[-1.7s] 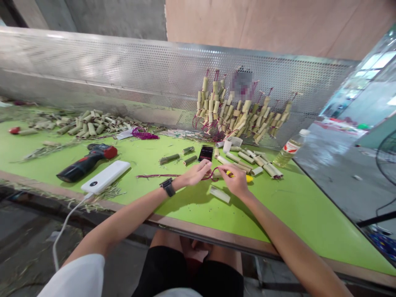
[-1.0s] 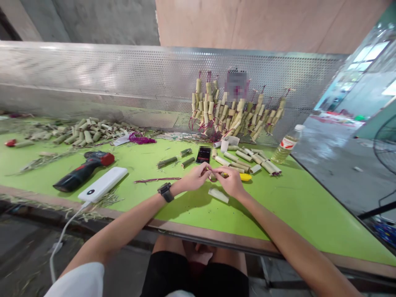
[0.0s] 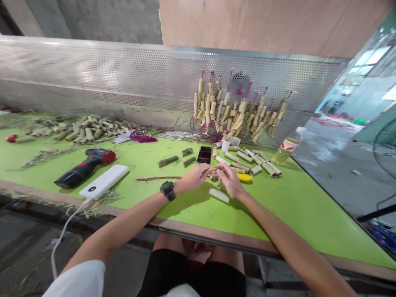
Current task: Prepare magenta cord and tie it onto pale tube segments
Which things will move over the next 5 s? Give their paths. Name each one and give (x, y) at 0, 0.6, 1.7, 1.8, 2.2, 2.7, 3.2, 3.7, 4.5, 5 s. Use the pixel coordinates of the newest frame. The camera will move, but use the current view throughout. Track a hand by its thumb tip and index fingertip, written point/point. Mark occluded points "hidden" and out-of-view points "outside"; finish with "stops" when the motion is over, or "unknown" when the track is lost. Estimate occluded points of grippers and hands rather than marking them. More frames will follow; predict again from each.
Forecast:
right hand: (216, 170)/(214, 170) (213, 171)/(214, 178) (214, 171)/(214, 177) (213, 172)/(212, 178) (215, 169)/(216, 177) (217, 168)/(217, 179) (213, 173)/(213, 177) (214, 169)/(214, 177) (212, 172)/(212, 177) (213, 173)/(210, 177)

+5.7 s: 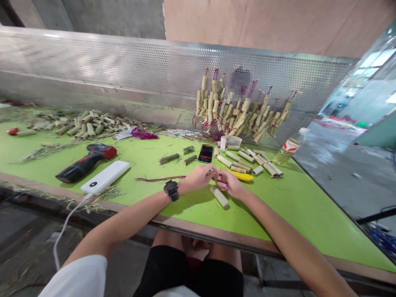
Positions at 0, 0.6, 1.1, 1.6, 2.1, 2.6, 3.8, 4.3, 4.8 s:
right hand: (214, 171)/(219, 178) (212, 172)/(212, 174) (214, 171)/(214, 177) (214, 171)/(214, 178) (213, 171)/(211, 173) (215, 170)/(215, 176) (215, 168)/(220, 179) (215, 171)/(214, 178) (215, 169)/(218, 179)

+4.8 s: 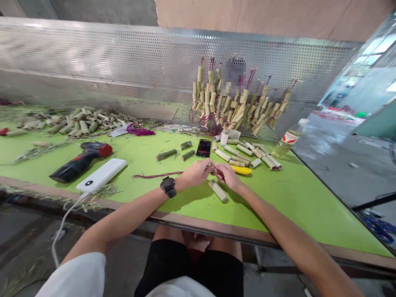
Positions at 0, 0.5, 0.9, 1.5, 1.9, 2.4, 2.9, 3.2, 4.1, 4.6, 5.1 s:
long pale tube segment: (218, 191) (218, 191) (218, 191) (218, 191) (218, 191) (218, 191) (218, 191) (218, 191) (217, 170) (218, 166) (216, 164)
left hand: (212, 166)/(213, 168) (214, 167)/(216, 169) (212, 165)/(212, 167) (213, 167)/(214, 169) (213, 167)/(214, 170) (213, 167)/(214, 170) (215, 169)/(217, 170) (213, 166)/(214, 168) (210, 156)/(210, 162) (213, 160)/(212, 167) (212, 163)/(212, 171)
right hand: (213, 164)/(216, 174) (213, 164)/(219, 174) (212, 166)/(214, 173) (214, 166)/(219, 175) (211, 168)/(214, 174) (214, 167)/(218, 175) (213, 165)/(222, 175) (215, 166)/(225, 176) (214, 166)/(214, 175) (212, 165)/(216, 164) (219, 161)/(215, 166)

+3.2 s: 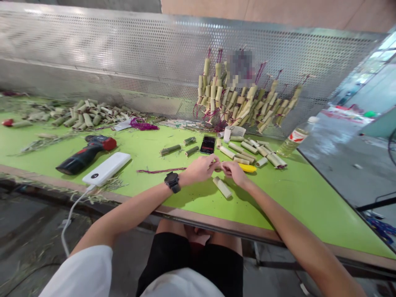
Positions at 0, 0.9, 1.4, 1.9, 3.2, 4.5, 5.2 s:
long pale tube segment: (223, 188) (222, 167) (223, 163) (222, 162) (220, 162) (221, 157) (221, 157)
left hand: (218, 163)/(218, 165) (216, 153)/(215, 158) (218, 157)/(216, 164) (217, 160)/(217, 168) (216, 160)/(212, 166) (217, 160)/(213, 168) (219, 160)/(215, 168)
right hand: (220, 163)/(229, 173) (219, 163)/(219, 172) (217, 162)/(220, 161) (224, 158)/(220, 163) (214, 168)/(217, 163) (219, 161)/(216, 152) (219, 163)/(216, 155)

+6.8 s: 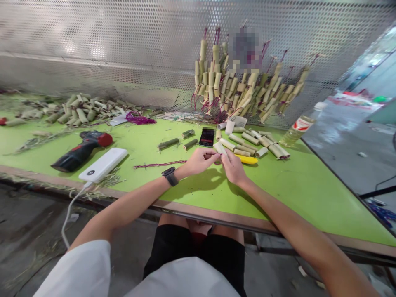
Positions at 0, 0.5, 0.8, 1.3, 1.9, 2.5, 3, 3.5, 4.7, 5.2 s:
long pale tube segment: (220, 149) (221, 151) (222, 152) (220, 149) (220, 150) (221, 158) (219, 160) (220, 163) (215, 153) (211, 151)
magenta cord: (166, 164) (166, 164) (166, 164) (166, 164) (166, 163) (155, 166) stops
left hand: (224, 156)/(221, 161) (222, 156)/(219, 162) (223, 155)/(220, 162) (220, 152)/(216, 161) (221, 155)/(217, 162) (219, 161)/(218, 148) (215, 161)/(223, 152) (215, 162)/(222, 155) (211, 154)/(215, 148) (208, 150)/(213, 145)
right hand: (220, 153)/(216, 155) (219, 154)/(218, 158) (218, 156)/(217, 159) (219, 154)/(216, 153) (217, 156)/(216, 149) (216, 162)/(213, 153) (218, 161)/(209, 154) (218, 161)/(210, 151) (279, 175)/(280, 178) (275, 178)/(282, 188)

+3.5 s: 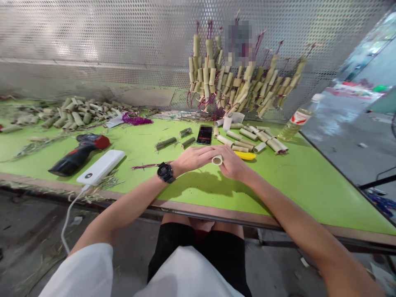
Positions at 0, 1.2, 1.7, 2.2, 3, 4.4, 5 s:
long pale tube segment: (217, 160) (213, 150) (209, 148) (210, 148) (209, 148) (211, 150) (212, 151)
thin metal wire: hidden hidden (266, 195) hidden hidden (213, 187) (208, 180)
left hand: (213, 159)/(220, 152) (209, 152)/(212, 145) (206, 148)/(211, 142) (207, 148)/(211, 142) stops
right hand: (216, 158)/(207, 148) (278, 169)/(279, 173) (275, 173)/(281, 183) unknown

